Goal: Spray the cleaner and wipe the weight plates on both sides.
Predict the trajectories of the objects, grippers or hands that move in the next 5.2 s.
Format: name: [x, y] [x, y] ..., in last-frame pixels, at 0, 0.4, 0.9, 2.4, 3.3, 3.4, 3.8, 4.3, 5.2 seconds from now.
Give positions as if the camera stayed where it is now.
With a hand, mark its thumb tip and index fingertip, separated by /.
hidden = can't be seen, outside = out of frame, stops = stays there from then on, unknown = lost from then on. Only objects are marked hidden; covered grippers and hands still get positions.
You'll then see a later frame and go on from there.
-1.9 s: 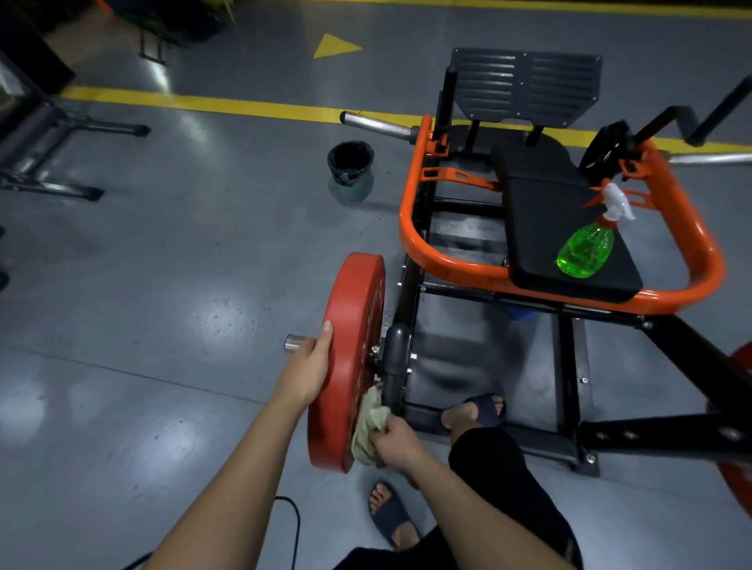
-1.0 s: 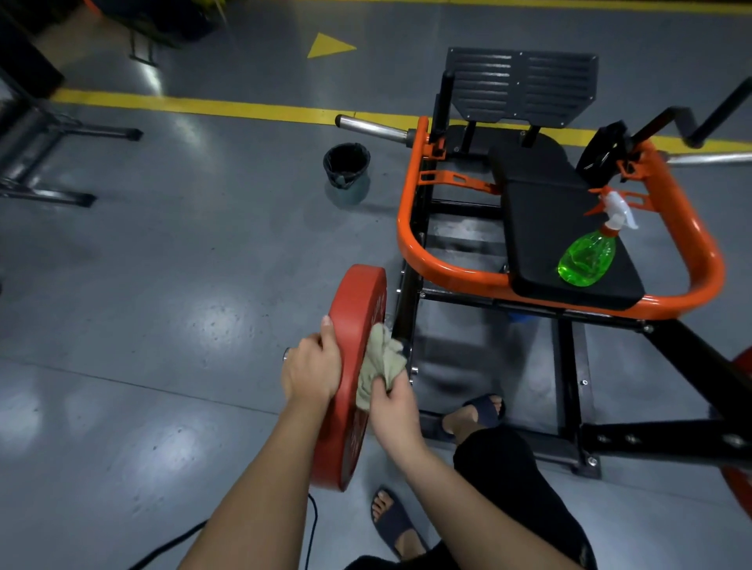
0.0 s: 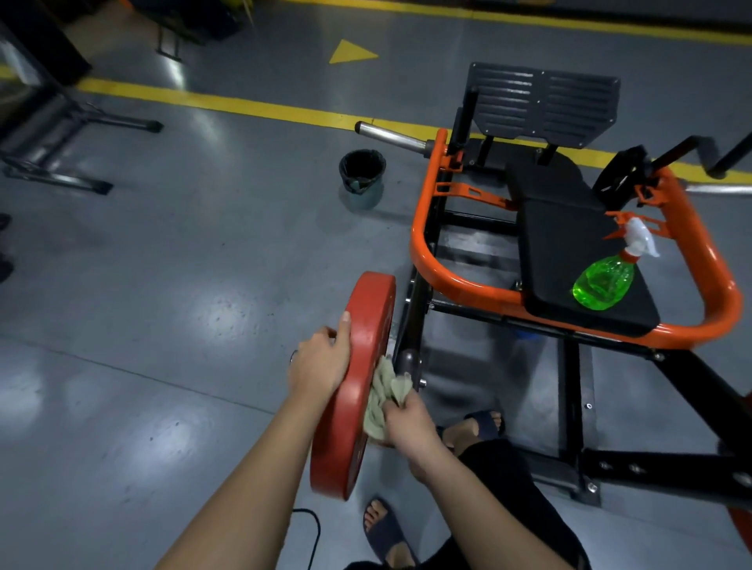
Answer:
pale green cloth: [384, 395] [391, 377] [389, 371] [400, 360] [382, 395] [396, 355] [382, 401] [387, 378] [393, 352]
left hand: [346, 312]/[339, 342] [340, 329]/[338, 356] [340, 332]/[339, 359] [355, 311]/[337, 328] [346, 335]/[335, 365] [348, 326]/[337, 360] [361, 292]/[331, 321] [343, 337]/[327, 354] [348, 313]/[334, 345]
right hand: [388, 408]/[378, 387] [383, 393]/[388, 374] [384, 389]/[383, 376] [397, 377]/[397, 358] [382, 413]/[380, 407] [388, 371]/[386, 361] [379, 425]/[381, 428] [378, 398]/[380, 390] [391, 369]/[389, 366]

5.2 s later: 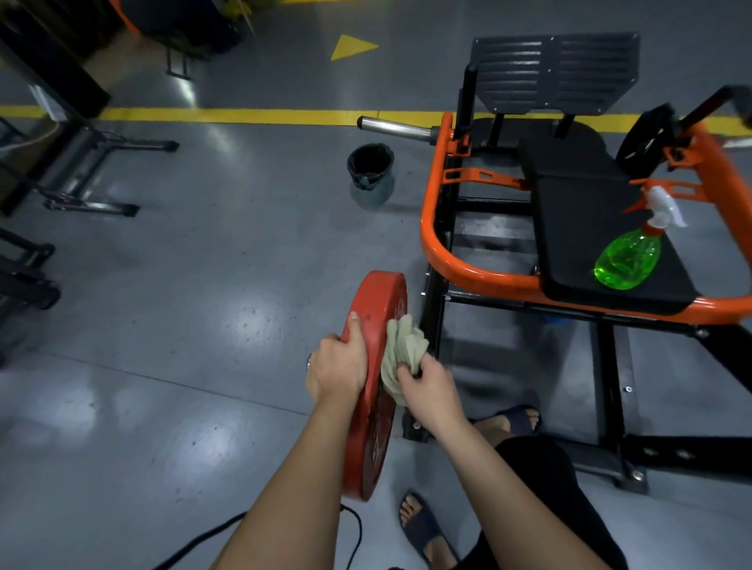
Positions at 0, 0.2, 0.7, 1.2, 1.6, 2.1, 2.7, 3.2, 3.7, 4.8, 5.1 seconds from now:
pale green cloth: [402, 350] [397, 379] [392, 420] [394, 383] [401, 348] [400, 329] [393, 398] [396, 338] [402, 333] [399, 340] [394, 380]
left hand: [353, 314]/[344, 346] [355, 300]/[347, 337] [371, 297]/[352, 289] [345, 348]/[346, 364] [345, 345]/[345, 364] [346, 344]/[344, 361] [362, 286]/[348, 306] [340, 331]/[350, 357] [343, 325]/[348, 350] [346, 318]/[350, 351] [353, 296]/[345, 325]
right hand: [400, 368]/[399, 364] [386, 396]/[390, 402] [391, 393]/[387, 407] [384, 396]/[385, 403] [387, 357]/[386, 356] [393, 335]/[390, 336] [391, 408]/[385, 414] [394, 346]/[390, 343] [407, 342]/[396, 337] [394, 364]/[391, 353] [392, 402]/[386, 401]

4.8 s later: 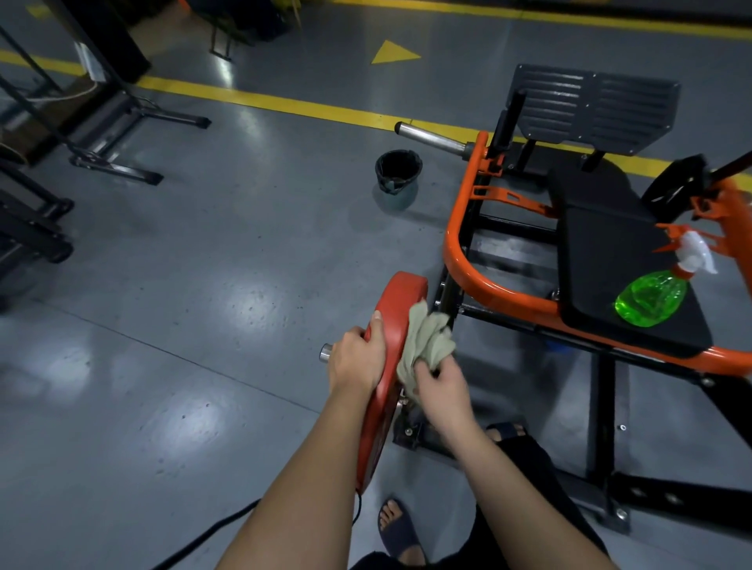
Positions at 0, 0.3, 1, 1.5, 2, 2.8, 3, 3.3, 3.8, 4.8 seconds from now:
pale green cloth: [424, 342] [413, 381] [411, 342] [420, 324] [432, 351] [427, 340] [407, 405] [426, 354] [392, 443] [406, 402]
left hand: [377, 312]/[372, 346] [384, 292]/[369, 320] [369, 329]/[358, 356] [372, 321]/[368, 371] [388, 278]/[367, 316] [368, 323]/[372, 365] [371, 309]/[373, 354] [383, 259]/[372, 299] [367, 330]/[365, 361] [399, 266]/[377, 276]
right hand: [416, 364]/[414, 353] [408, 401]/[402, 399] [412, 359]/[405, 360] [431, 332]/[415, 334] [439, 351]/[422, 355] [422, 350]/[410, 347] [402, 407]/[393, 414] [422, 373]/[416, 370] [393, 426]/[390, 434] [398, 420]/[396, 431]

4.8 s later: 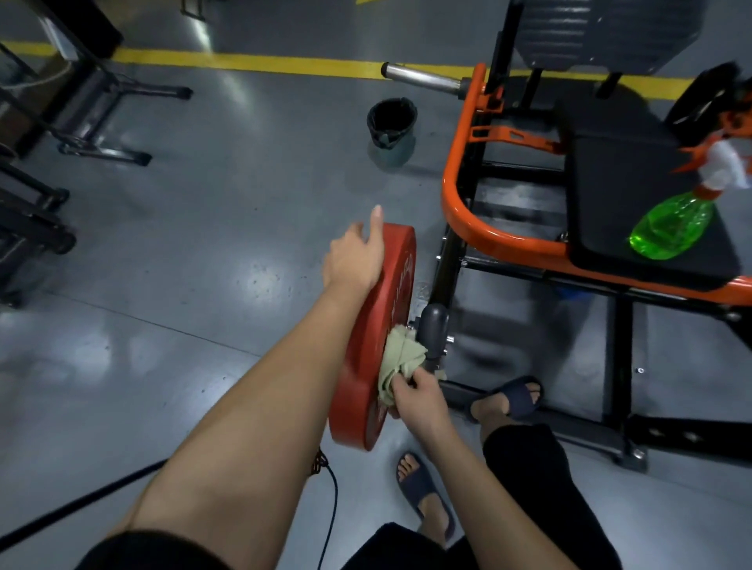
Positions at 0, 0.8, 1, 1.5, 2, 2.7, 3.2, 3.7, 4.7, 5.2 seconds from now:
pale green cloth: [402, 358] [397, 355] [405, 395] [533, 271] [652, 206] [639, 185] outside outside outside outside
green spray bottle: [676, 221] [676, 221] [676, 221] [676, 221] [676, 221] [686, 214] outside outside outside outside
red weight plate: [374, 336] [374, 336] [374, 340] [374, 299] stops
left hand: [381, 214]/[362, 229] [393, 276]/[376, 239] [398, 248]/[383, 235] [513, 295]/[498, 303] [684, 198]/[663, 219] [646, 169]/[646, 179] outside outside outside outside
right hand: [394, 377]/[393, 388] [383, 377]/[385, 388] [409, 370]/[407, 385] [522, 295]/[519, 284] [635, 234]/[636, 226] [717, 164]/[706, 171] outside outside outside outside

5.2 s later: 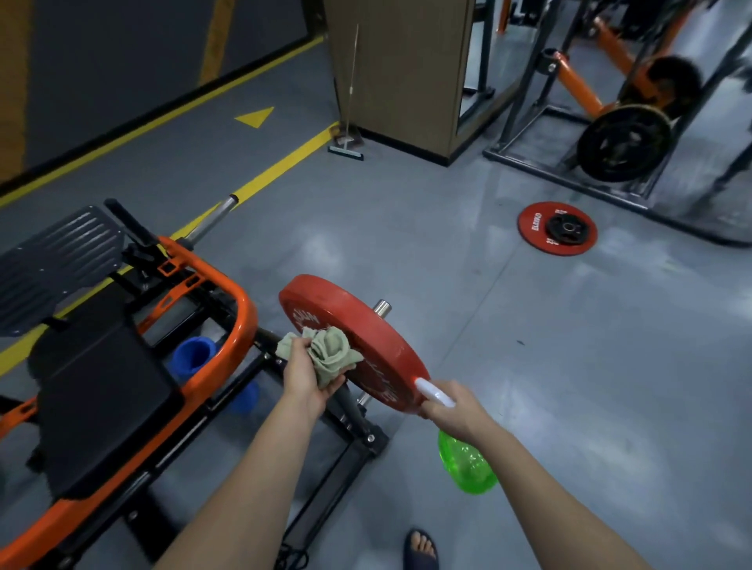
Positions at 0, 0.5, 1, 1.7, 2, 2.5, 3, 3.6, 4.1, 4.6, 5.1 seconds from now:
pale green cloth: [325, 353] [130, 404] outside [40, 452] [153, 370] [353, 314] [297, 276] [336, 303] [317, 297] [334, 309] [290, 285]
green spray bottle: [463, 452] [286, 410] [89, 405] [98, 406] stops
red weight plate: [356, 343] [356, 343] [356, 343] [356, 343] [356, 343] [352, 351] [360, 358] [362, 352] [361, 352] [365, 351] [368, 354]
left hand: [312, 340]/[333, 341] [109, 401]/[136, 389] outside [14, 435]/[44, 427] [144, 347]/[180, 358] [305, 343]/[309, 349] [322, 370]/[306, 344] [306, 373]/[305, 343] [308, 369]/[306, 345] [302, 364]/[305, 342] [310, 374]/[304, 346]
right hand: [420, 401]/[426, 411] [239, 393]/[242, 393] [29, 402]/[39, 392] [96, 401]/[114, 380] [141, 383]/[152, 355] [363, 336]/[356, 308] [298, 285]/[305, 271] [345, 320]/[338, 293] [321, 307]/[323, 283] [332, 326]/[336, 286] [284, 294]/[289, 271]

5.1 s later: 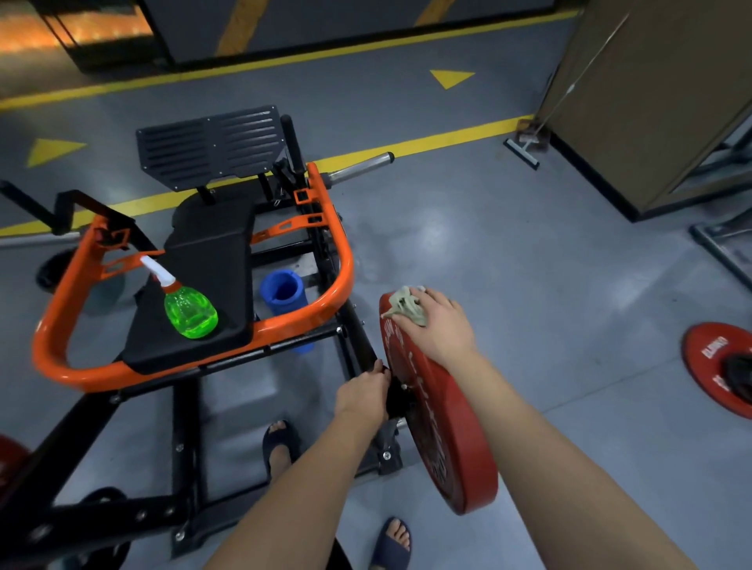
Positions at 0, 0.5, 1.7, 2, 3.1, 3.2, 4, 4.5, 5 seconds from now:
pale green cloth: [405, 306] [440, 361] [393, 293] [445, 375] [419, 310] [419, 313] [393, 296] [432, 360] [438, 375]
left hand: [372, 410]/[382, 373] [376, 389]/[384, 383] [382, 386]/[392, 370] [363, 392]/[382, 363] [371, 402]/[383, 376] [371, 403]/[381, 369] [375, 410]/[387, 365] [373, 405]/[384, 372] [372, 396]/[381, 374]
right hand: [394, 315]/[411, 288] [432, 379]/[453, 345] [378, 298]/[398, 284] [443, 392]/[452, 365] [423, 318]/[438, 299] [419, 325]/[432, 301] [385, 308]/[396, 287] [429, 377]/[446, 345] [430, 399]/[451, 356]

